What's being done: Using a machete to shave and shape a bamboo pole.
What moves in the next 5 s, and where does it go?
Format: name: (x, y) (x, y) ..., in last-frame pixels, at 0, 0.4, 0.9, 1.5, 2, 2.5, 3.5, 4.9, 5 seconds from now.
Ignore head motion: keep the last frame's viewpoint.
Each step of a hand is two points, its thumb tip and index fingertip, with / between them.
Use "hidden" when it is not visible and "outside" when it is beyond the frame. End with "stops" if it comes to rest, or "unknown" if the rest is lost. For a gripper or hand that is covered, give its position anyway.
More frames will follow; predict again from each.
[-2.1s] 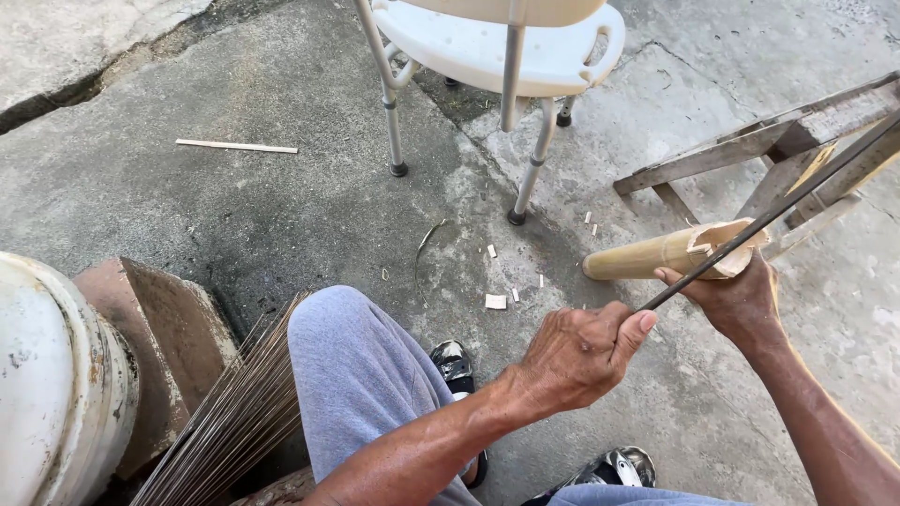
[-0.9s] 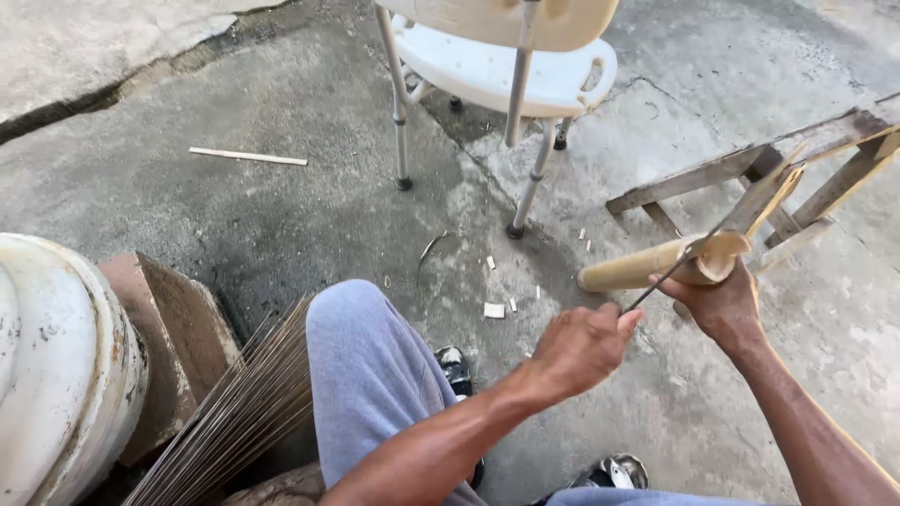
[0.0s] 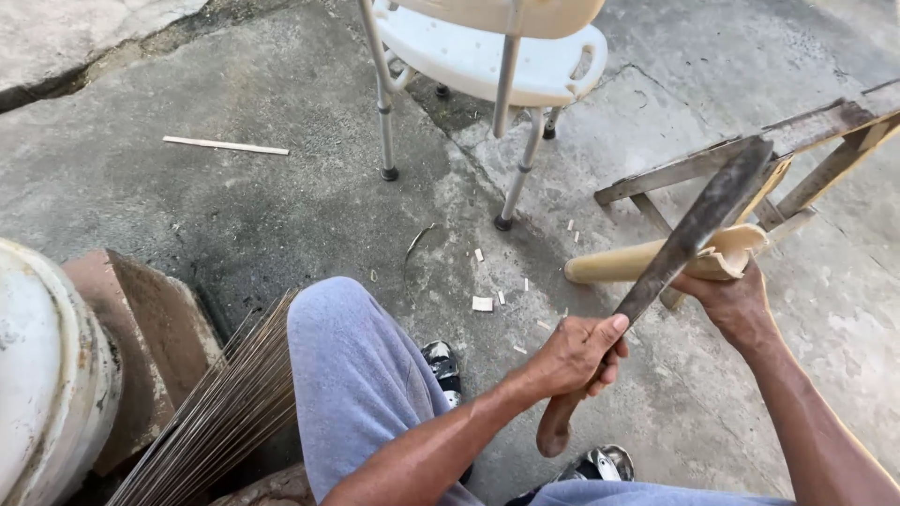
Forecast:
machete with wooden handle: (658, 278) (662, 285) (658, 282) (647, 248) (616, 260) (604, 272) (658, 249) (645, 270) (645, 265)
bamboo pole: (658, 260) (657, 261) (651, 259) (670, 258) (669, 254) (674, 249) (650, 268) (634, 271) (631, 267)
left hand: (620, 324)/(621, 363) (633, 317)/(626, 359) (632, 320)/(630, 363) (620, 302)/(626, 343) (597, 299)/(604, 340) (601, 322)/(593, 345) (622, 312)/(610, 329) (619, 308)/(594, 338) (617, 310)/(594, 339)
right hand: (667, 280)/(686, 256) (672, 276)/(692, 252) (669, 275)/(697, 251) (670, 277)/(700, 251) (666, 263)/(716, 237) (674, 252)/(737, 227) (632, 283)/(680, 246) (620, 284)/(666, 251) (617, 289)/(655, 260)

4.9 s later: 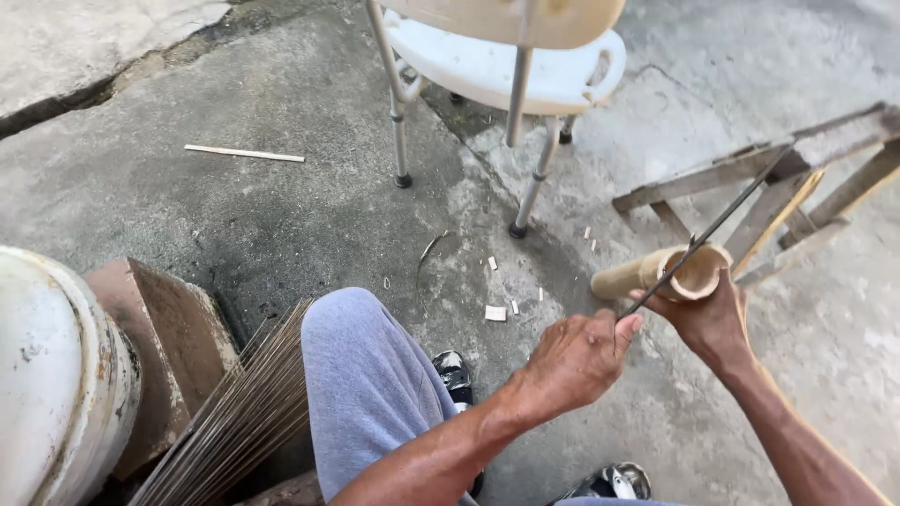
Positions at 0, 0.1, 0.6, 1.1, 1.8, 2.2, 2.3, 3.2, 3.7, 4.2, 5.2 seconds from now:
machete with wooden handle: (667, 275) (666, 270) (603, 278) (639, 302) (647, 287) (652, 304) (651, 303) (504, 321) (504, 341) (567, 306) (685, 226)
bamboo pole: (654, 274) (650, 270) (662, 278) (668, 271) (680, 271) (667, 273) (669, 273) (682, 263) (594, 229) (624, 245) (620, 254)
left hand: (638, 315)/(610, 345) (636, 317)/(610, 346) (588, 305)/(609, 346) (603, 325)/(611, 369) (613, 327)/(615, 373) (608, 337)/(613, 382) (605, 334)/(611, 378) (516, 335)/(514, 356) (521, 351)/(521, 360) (531, 381)/(534, 372) (622, 316)/(614, 316)
right hand: (639, 287)/(688, 253) (635, 293)/(677, 263) (653, 299)/(680, 273) (666, 292)/(696, 274) (670, 291)/(696, 272) (672, 293)/(698, 271) (672, 292)/(698, 270) (635, 295)/(671, 279) (595, 216)/(653, 176) (632, 252)/(676, 209) (610, 270)/(660, 235)

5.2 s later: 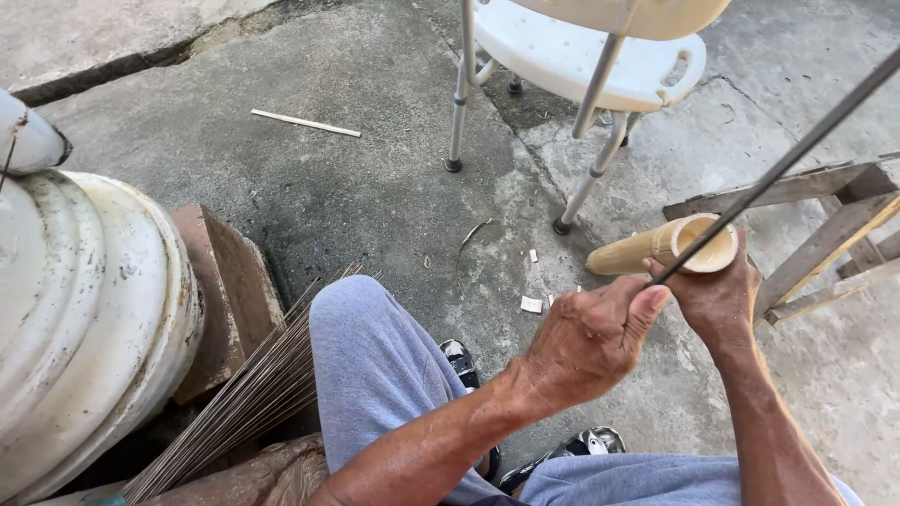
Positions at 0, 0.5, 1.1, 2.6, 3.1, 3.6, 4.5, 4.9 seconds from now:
machete with wooden handle: (731, 212) (715, 222) (670, 246) (673, 246) (690, 239) stops
left hand: (656, 294)/(647, 298) (643, 299)/(623, 325) (625, 294)/(612, 335) (626, 304)/(615, 336) (634, 306)/(609, 330) (630, 304)/(618, 321) (634, 301)/(611, 324) (637, 302)/(609, 324)
right hand: (645, 263)/(702, 233) (645, 266)/(700, 231) (646, 266)/(705, 229) (647, 268)/(707, 235) (647, 263)/(707, 232) (650, 266)/(709, 235) (650, 266)/(712, 237) (796, 221)/(808, 201)

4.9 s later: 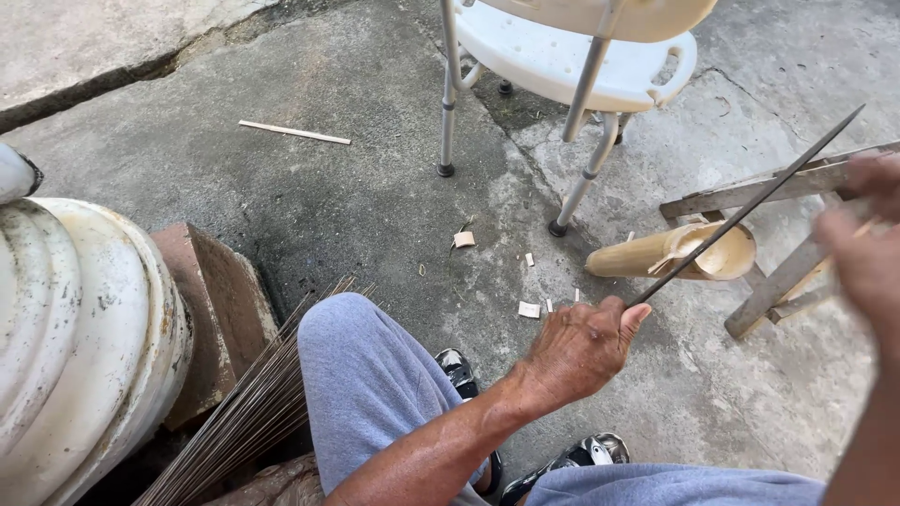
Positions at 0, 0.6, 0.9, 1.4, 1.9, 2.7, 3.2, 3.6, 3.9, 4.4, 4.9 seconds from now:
machete with wooden handle: (700, 249) (690, 247) (677, 248) (668, 261) (616, 257) (670, 278) (667, 291) (671, 286) (637, 290) (611, 284) (726, 239)
bamboo pole: (664, 254) (671, 256) (668, 248) (682, 257) (679, 253) (684, 255) (685, 255) (688, 254) (698, 253) (712, 247) (679, 248)
left hand: (643, 314)/(614, 336) (636, 314)/(607, 334) (637, 303)/(612, 325) (625, 294)/(629, 338) (598, 298)/(621, 337) (627, 323)/(630, 368) (621, 325)/(620, 372) (619, 330)/(618, 370) (598, 316)/(614, 364) (577, 325)/(584, 360) (657, 312)/(641, 333)
right hand: (808, 222)/(821, 200) (721, 90)/(725, 63) (764, 109)/(779, 78) (682, 277)/(710, 250) (680, 277)/(709, 247) (692, 274)/(723, 247) (690, 276)/(721, 246) (692, 272)/(722, 244) (701, 274)/(734, 244) (724, 253)/(776, 225) (670, 266)/(731, 226)

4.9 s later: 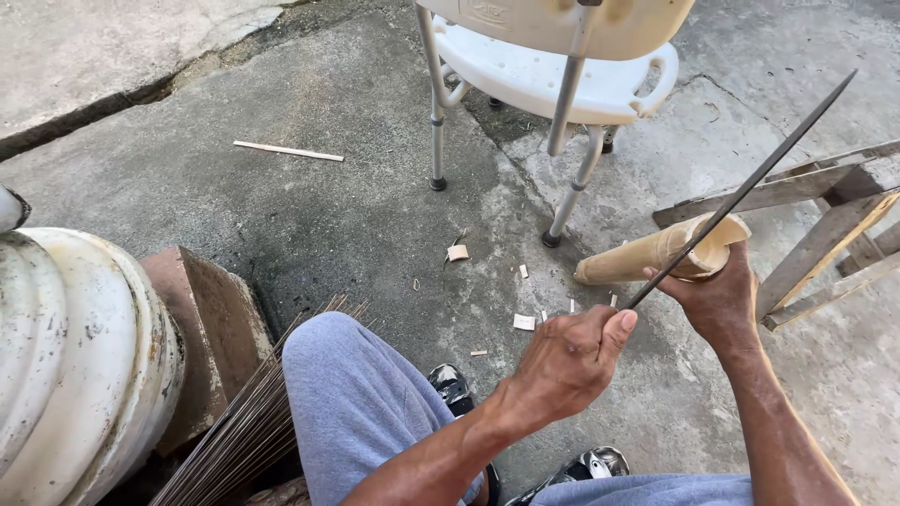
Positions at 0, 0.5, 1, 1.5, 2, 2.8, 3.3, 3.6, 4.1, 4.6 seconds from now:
machete with wooden handle: (689, 246) (724, 230) (656, 265) (651, 268) (681, 249) (695, 246) (680, 255) (680, 256) (678, 251) (664, 264)
left hand: (628, 319)/(616, 339) (646, 325)/(629, 349) (614, 320)/(596, 352) (614, 314)/(597, 350) (626, 320)/(607, 346) (629, 326)/(611, 345) (627, 322)/(607, 346) (631, 319)/(606, 342) (629, 317)/(602, 339) (622, 317)/(601, 340)
right hand: (647, 272)/(704, 232) (637, 274)/(696, 237) (640, 279)/(690, 242) (634, 277)/(690, 237) (633, 278)/(692, 237) (634, 279)/(693, 239) (635, 279)/(694, 238) (633, 278)/(694, 238) (689, 283)/(726, 243) (655, 148)/(645, 131)

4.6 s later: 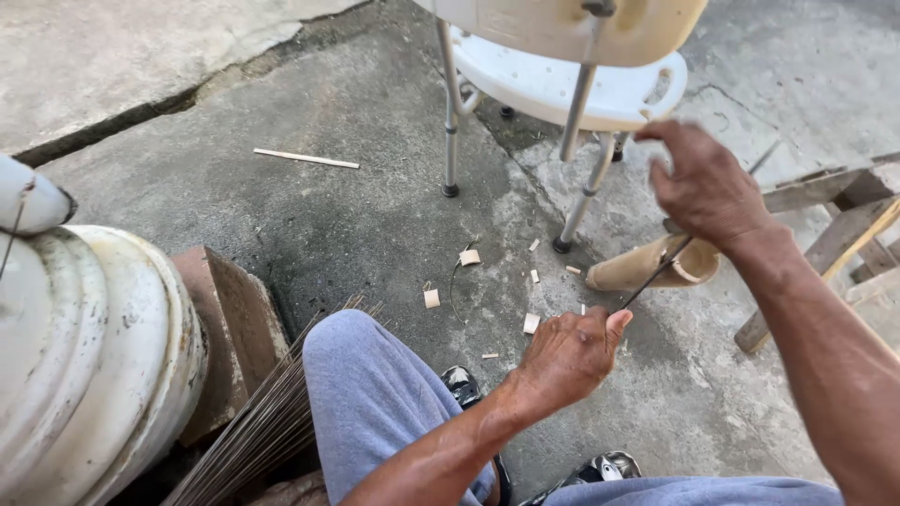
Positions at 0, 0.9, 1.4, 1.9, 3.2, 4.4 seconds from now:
machete with wooden handle: (667, 263) (574, 290) (614, 285) (619, 287) (594, 261) (662, 228)
left hand: (624, 315)/(604, 338) (581, 308)/(597, 339) (604, 318)/(610, 354) (598, 323)/(595, 361) (581, 329)/(574, 350) (611, 297)/(603, 295)
right hand: (659, 149)/(649, 132) (650, 289)/(678, 252) (649, 296)/(669, 263) (648, 302)/(666, 274) (640, 288)/(670, 263) (646, 287)/(691, 248)

